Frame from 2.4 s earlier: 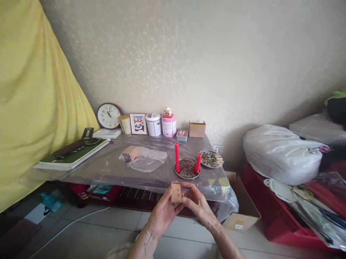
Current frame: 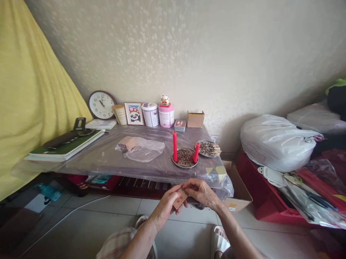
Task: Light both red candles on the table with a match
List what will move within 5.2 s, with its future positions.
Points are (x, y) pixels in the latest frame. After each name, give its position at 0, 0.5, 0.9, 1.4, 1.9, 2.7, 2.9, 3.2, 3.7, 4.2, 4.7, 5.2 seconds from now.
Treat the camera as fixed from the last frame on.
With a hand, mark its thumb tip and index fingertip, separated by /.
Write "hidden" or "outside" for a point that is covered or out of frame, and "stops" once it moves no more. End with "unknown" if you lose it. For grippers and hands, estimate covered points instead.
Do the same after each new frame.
small brown matchbox: (180, 199) (181, 201) (181, 200) (182, 200) (180, 196) (179, 196) (179, 196) (179, 196) (179, 196) (175, 191) stops
left hand: (181, 191)/(187, 186) (181, 193)/(186, 186) (181, 193)/(185, 185) (182, 195)/(187, 187) (178, 190)/(182, 182) (180, 189)/(183, 183) (179, 188)/(181, 181) (178, 189)/(181, 181) (178, 189)/(182, 181) (173, 184)/(176, 177) (171, 182)/(173, 174) (171, 183)/(174, 178)
right hand: (186, 190)/(184, 191) (186, 189)/(183, 194) (186, 191)/(183, 194) (187, 192)/(186, 196) (191, 185)/(188, 187) (187, 185)/(186, 187) (187, 184)/(186, 186) (188, 182)/(187, 183) (186, 183)/(186, 184) (184, 185)/(183, 179) (175, 198)/(178, 179) (177, 199)/(177, 180)

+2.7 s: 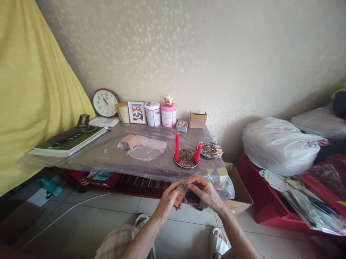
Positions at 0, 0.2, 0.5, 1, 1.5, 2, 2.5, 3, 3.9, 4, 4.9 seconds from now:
small brown matchbox: (180, 196) (179, 196) (179, 196) (179, 196) (176, 190) (175, 187) (175, 189) (175, 191) (179, 185) (181, 183) (182, 183)
left hand: (181, 188)/(183, 183) (180, 187)/(182, 181) (179, 188)/(182, 181) (179, 188)/(183, 181) (174, 184)/(177, 176) (172, 182)/(174, 174) (172, 183)/(175, 177) (174, 182)/(176, 183) (175, 181)/(178, 177) (176, 181)/(177, 173) (182, 187)/(182, 178)
right hand: (188, 185)/(187, 187) (188, 184)/(187, 186) (189, 182)/(188, 183) (187, 183)/(187, 184) (185, 185)/(184, 179) (176, 197)/(179, 179) (177, 199)/(178, 180) (178, 199)/(177, 183) (183, 190)/(183, 179) (185, 187)/(185, 177) (188, 186)/(187, 176)

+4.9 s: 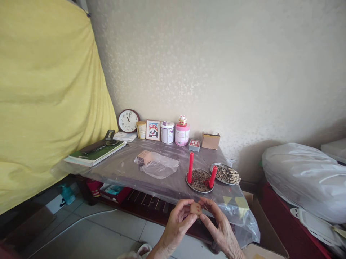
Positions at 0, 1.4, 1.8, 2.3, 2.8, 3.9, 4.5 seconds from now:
left hand: (196, 214)/(195, 203) (199, 217)/(197, 205) (199, 217)/(197, 205) (196, 212)/(195, 202) (196, 207)/(195, 200) stops
right hand: (202, 214)/(201, 202) (202, 213)/(201, 201) (202, 213)/(200, 201) (207, 205)/(204, 198) stops

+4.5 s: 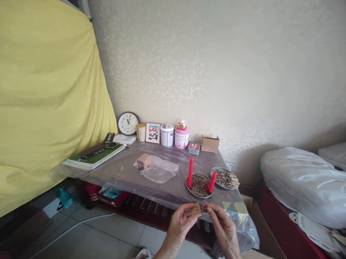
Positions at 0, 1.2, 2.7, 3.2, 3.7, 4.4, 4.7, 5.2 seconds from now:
small brown matchbox: (196, 210) (195, 209) (194, 207) (194, 206) (196, 204) (202, 211) (202, 210) (205, 213)
wooden matchstick: (204, 208) (201, 208) hidden hidden (204, 200) (213, 212) (219, 201) (212, 211)
left hand: (198, 215)/(197, 207) (195, 212)/(196, 208) (194, 209)/(195, 208) (193, 208)/(196, 207) (192, 204)/(196, 202) (198, 211)/(201, 209) (197, 212)/(201, 210) (201, 215)/(205, 212)
right hand: (208, 211)/(205, 207) (208, 211)/(204, 207) (207, 212)/(203, 207) (207, 211)/(202, 206) (217, 203)/(213, 200) (221, 221)/(215, 214) (227, 209)/(223, 204) (220, 219)/(216, 212)

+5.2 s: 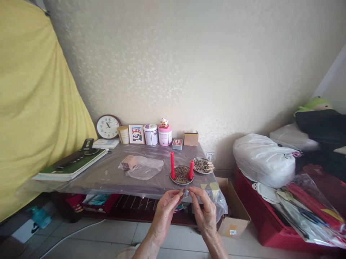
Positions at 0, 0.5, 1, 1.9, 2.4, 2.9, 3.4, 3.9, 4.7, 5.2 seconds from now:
small brown matchbox: (182, 193) (182, 191) (175, 194) (178, 193) (168, 191) (170, 189) (173, 190) stops
wooden matchstick: (187, 190) (188, 187) (194, 185) (192, 184) (195, 184) (197, 183) (195, 182) (196, 178) (198, 166) (199, 160)
left hand: (178, 195)/(181, 192) (178, 194)/(182, 191) (172, 196)/(175, 194) (174, 196)/(177, 194) (165, 192)/(168, 190) (168, 190)/(170, 188) (170, 191)/(173, 189) stops
right hand: (193, 194)/(189, 190) (194, 192)/(190, 189) (199, 188)/(197, 185) (197, 189)/(194, 187) (200, 188)/(197, 188) (202, 186)/(199, 187) (200, 185)/(199, 184) (200, 179)/(199, 178) (203, 167)/(203, 166) (203, 161)/(203, 160)

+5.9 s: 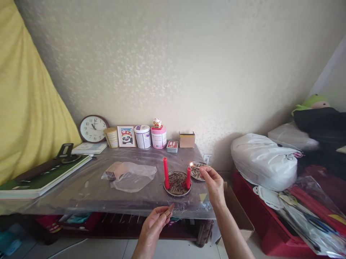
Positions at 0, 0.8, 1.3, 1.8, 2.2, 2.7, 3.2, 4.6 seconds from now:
wooden matchstick: (195, 166) (197, 166) (195, 167) (193, 167) (194, 168) (194, 168) (196, 167) (170, 164)
right hand: (201, 168)/(200, 169) (202, 168)/(201, 170) (201, 169)/(199, 170) (199, 169)/(198, 171) (199, 169)/(198, 171) (199, 169)/(198, 171) (201, 169)/(199, 170) (172, 167)/(173, 168)

